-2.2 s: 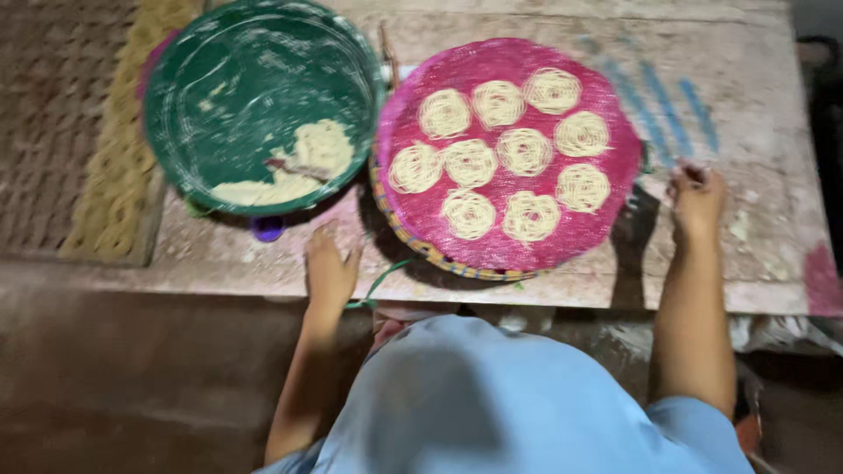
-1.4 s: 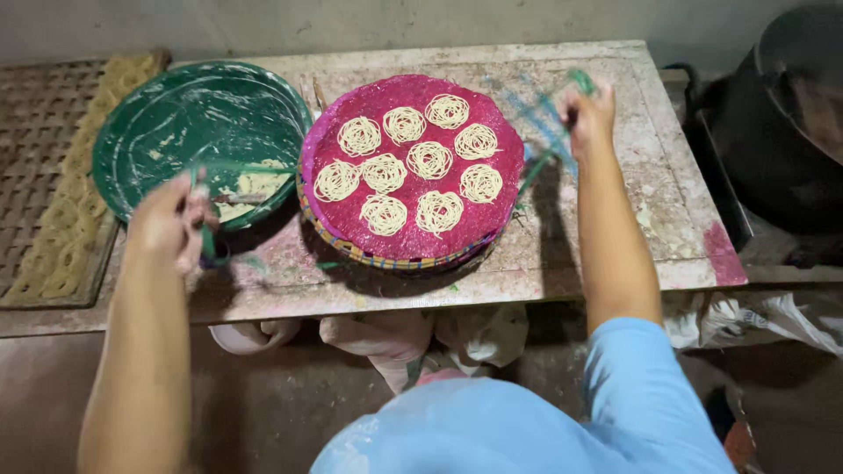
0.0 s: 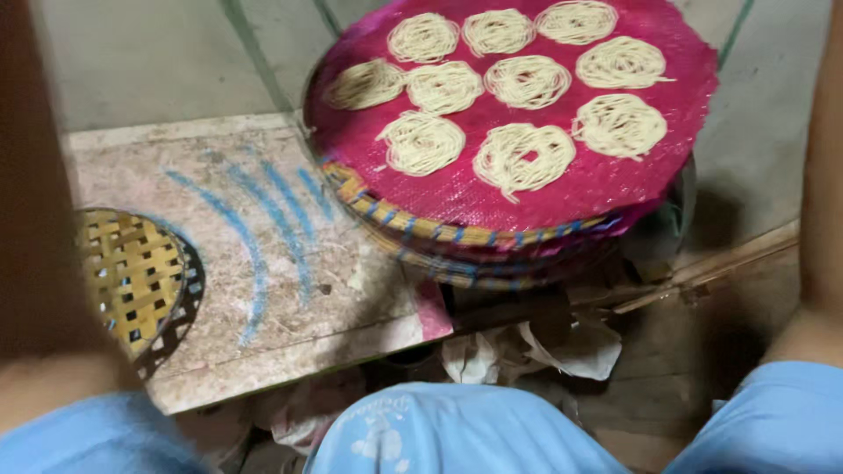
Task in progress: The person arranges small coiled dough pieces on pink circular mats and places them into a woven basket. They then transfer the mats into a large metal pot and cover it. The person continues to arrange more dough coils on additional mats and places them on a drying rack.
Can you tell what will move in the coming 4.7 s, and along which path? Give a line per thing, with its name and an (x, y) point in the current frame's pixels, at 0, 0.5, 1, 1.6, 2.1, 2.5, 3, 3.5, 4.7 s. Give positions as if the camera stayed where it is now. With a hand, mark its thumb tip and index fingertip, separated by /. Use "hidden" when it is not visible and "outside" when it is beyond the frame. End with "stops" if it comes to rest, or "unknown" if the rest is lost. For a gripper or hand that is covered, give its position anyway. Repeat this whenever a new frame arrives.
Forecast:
stack of woven trays with pink mats and green cords: hidden (523, 147) (503, 172) (465, 174) (465, 174) (465, 174) hidden hidden hidden
large metal pot lid: hidden (636, 146) (636, 146) (636, 146) (635, 157) (591, 154) (523, 148) (508, 158) hidden

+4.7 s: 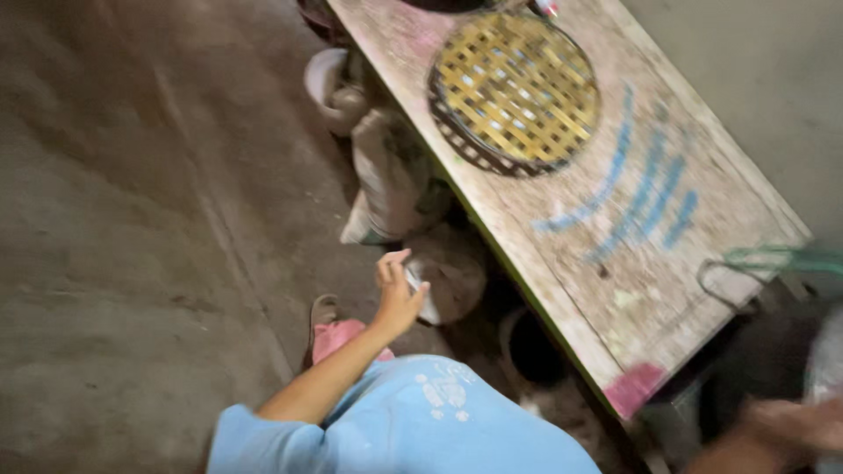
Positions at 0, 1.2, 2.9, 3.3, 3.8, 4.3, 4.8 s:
left hand: (422, 286)/(403, 253) outside outside outside outside outside outside
right hand: (777, 345)/(795, 340) outside unknown

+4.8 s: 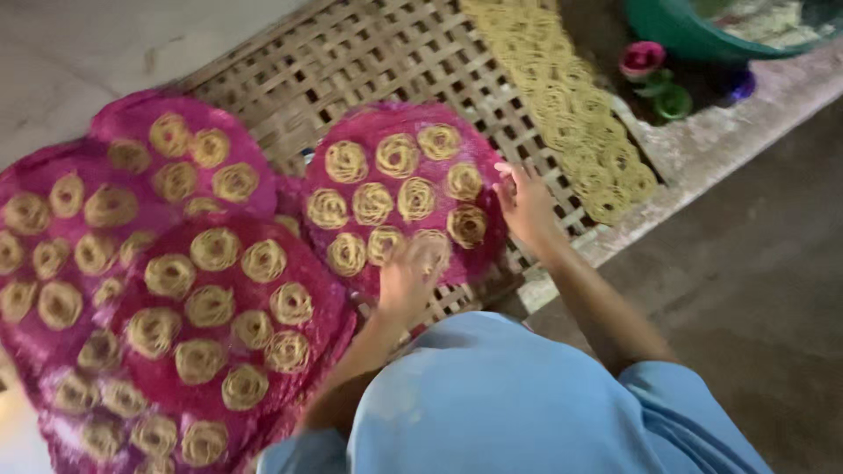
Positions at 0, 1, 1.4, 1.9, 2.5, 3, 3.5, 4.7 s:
coiled dough piece: (439, 141) outside outside outside stops
coiled dough piece: (396, 154) (398, 151) (399, 148) (434, 61) outside outside stops
coiled dough piece: (345, 161) (347, 162) (347, 162) (347, 162) (349, 166) (412, 73) (451, 1) (460, 1)
coiled dough piece: (462, 180) (464, 180) (464, 180) (464, 180) (464, 180) (464, 180) (464, 180) (505, 144)
left hand: (445, 264)/(439, 246) (400, 152)/(387, 143) (405, 151)/(395, 140) (428, 73)/(423, 58) (344, 170)/(324, 169) (416, 80)/(408, 75) (444, 3)/outside (493, 179)/(483, 158)
right hand: (495, 182)/(495, 168) outside outside (431, 51)/(422, 70) outside (431, 25)/(415, 57) (447, 4)/outside (513, 126)/(500, 127)

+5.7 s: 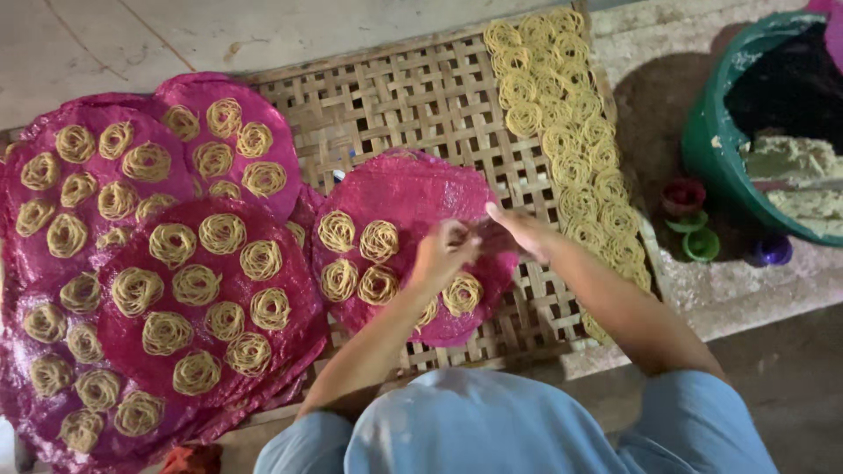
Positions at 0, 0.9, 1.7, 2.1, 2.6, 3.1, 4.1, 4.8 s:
coiled dough piece: (458, 240) (530, 147) stops
coiled dough piece: (379, 241) (426, 239) (537, 173) (540, 180) stops
coiled dough piece: (461, 292) (461, 292) (465, 290) (507, 302) (544, 208) (550, 214) stops
coiled dough piece: (424, 311) (424, 311) (424, 311) (424, 311) (424, 311) (431, 304) (557, 248) (556, 245)
coiled dough piece: (378, 284) (378, 284) (378, 284) (378, 284) (378, 284) (378, 284) (381, 292) (558, 303)
left hand: (475, 240)/(469, 230) (434, 248)/(424, 239) (455, 291)/(447, 272) (505, 318)/(495, 290) (409, 304)/(411, 279) (436, 313)/(439, 309) (392, 288)/(384, 282) (333, 248)/(310, 234)
right hand: (485, 198)/(470, 202) (491, 208)/(485, 218) (539, 172)/(554, 146) (522, 286)/(494, 295) (540, 199)/(549, 182) (489, 290)/(492, 290) (555, 252)/(582, 235) (560, 273)/(573, 254)

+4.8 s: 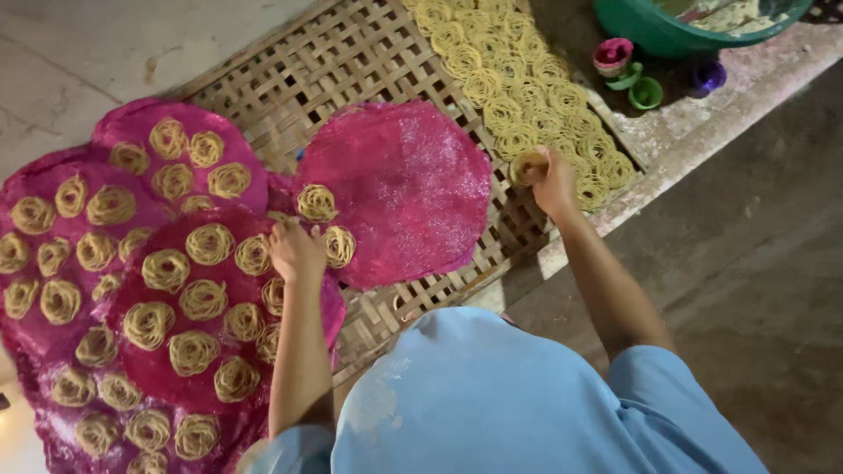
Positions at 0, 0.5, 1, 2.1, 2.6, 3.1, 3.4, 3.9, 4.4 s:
round pink mat: (393, 192) (393, 192) (393, 192) (393, 192) (392, 195) (390, 191) (366, 188) (325, 142) outside
coiled dough piece: (529, 167) (495, 169) (495, 169) hidden hidden hidden hidden hidden hidden
coiled dough piece: (316, 201) (316, 201) (284, 181) (546, 187) (540, 190) hidden hidden hidden hidden
coiled dough piece: (337, 246) (337, 246) (337, 246) (343, 245) (552, 216) (559, 211) (559, 211) hidden hidden
left hand: (316, 221)/(289, 217) (335, 211)/(314, 202) (279, 173)/(281, 174) (354, 241)/(345, 241) (474, 256)/(472, 228) (443, 228)/(441, 222) (397, 223)/(378, 212) (294, 263)/(282, 247) (349, 194)/(333, 184)
right hand: (529, 165)/(534, 143) (496, 180)/(501, 160) (429, 208)/(426, 194) (527, 192)/(543, 177) (556, 215)/(557, 197) (512, 208)/(516, 197) (411, 181)/(404, 174) (329, 114)/(327, 121) outside

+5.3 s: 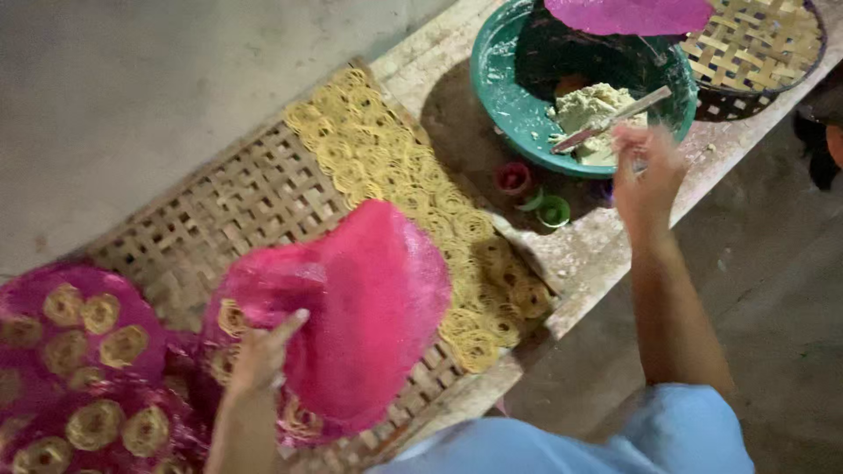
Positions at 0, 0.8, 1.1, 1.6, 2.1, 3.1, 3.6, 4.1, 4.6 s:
round pink mat: (353, 309) (336, 149) (472, 92) (472, 101) stops
coiled dough piece: (570, 87) (570, 87) (570, 87) hidden hidden (313, 159) (266, 131) (253, 136) (253, 136)
left hand: (295, 324)/(295, 296) (254, 179)/(261, 171) (427, 73)/(417, 78) (441, 106)/(417, 86) (454, 143)/(415, 131) (279, 274)/(270, 256) (221, 369)/(214, 357) (246, 326)/(233, 309) (250, 306)/(237, 300)
right hand: (619, 138)/(616, 136) (560, 104)/(549, 95) (629, 38)/(615, 36) (580, 75)/(571, 70) (550, 85)/(548, 73) (310, 150)/(309, 142) (268, 116)/(264, 100) (288, 241)/(282, 233) (279, 277)/(276, 270)

